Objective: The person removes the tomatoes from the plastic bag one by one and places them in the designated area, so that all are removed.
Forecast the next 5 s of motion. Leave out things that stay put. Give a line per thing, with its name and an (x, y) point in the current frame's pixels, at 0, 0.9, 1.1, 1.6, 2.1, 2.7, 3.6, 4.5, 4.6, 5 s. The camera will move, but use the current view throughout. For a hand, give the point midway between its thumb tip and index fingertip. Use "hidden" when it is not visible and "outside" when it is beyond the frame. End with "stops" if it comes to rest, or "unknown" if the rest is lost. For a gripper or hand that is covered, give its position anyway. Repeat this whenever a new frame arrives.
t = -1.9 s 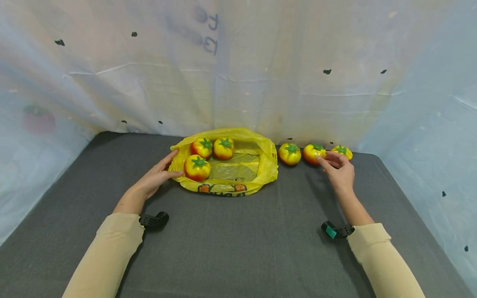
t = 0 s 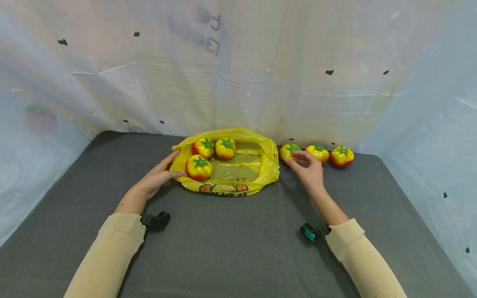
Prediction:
yellow-red tomato: (225, 148) (225, 148) (225, 148) (225, 148) (225, 148) (225, 148) (225, 149) (230, 155) (231, 156) (239, 160)
right hand: (286, 156) (271, 154) (267, 153) (258, 151) (248, 148) (238, 147) (224, 144) (229, 153) (231, 154) (238, 157)

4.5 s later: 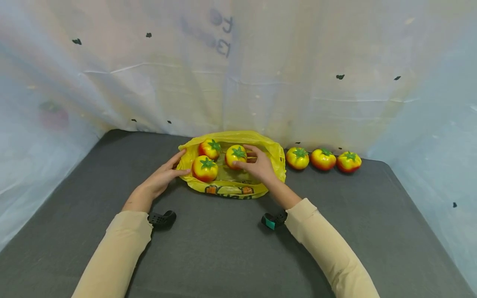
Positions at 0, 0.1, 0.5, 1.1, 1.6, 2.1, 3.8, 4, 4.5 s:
yellow-red tomato: (236, 156) (237, 158) (246, 162) (260, 165) (276, 164) (287, 165) (299, 176) stops
right hand: (235, 154) (237, 156) (245, 159) (259, 163) (277, 161) (287, 162) (301, 174) stops

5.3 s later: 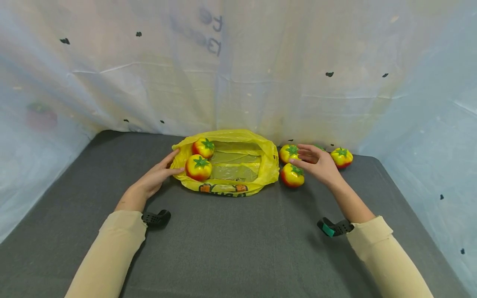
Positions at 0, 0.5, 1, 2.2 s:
right hand: (292, 153) (277, 152) (263, 154) (231, 161)

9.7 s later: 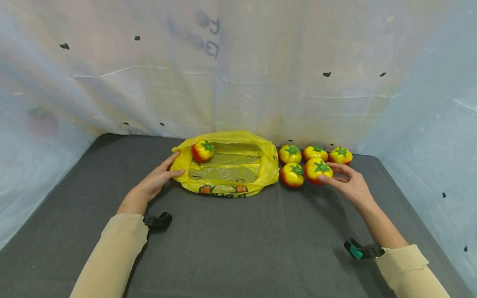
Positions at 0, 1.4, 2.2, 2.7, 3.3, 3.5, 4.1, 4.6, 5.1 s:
right hand: (323, 170) (323, 176) (335, 172) (338, 167) (323, 160) (319, 159) (304, 159) (294, 160) (285, 160)

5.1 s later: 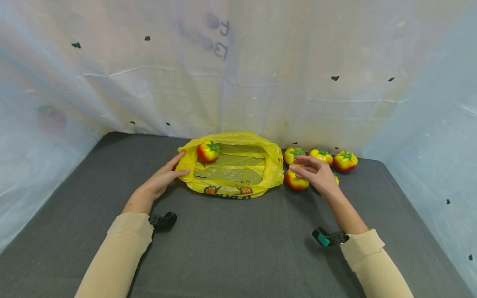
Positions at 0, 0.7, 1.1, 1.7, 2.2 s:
right hand: (290, 163) (277, 163) (267, 163) (252, 162) unknown

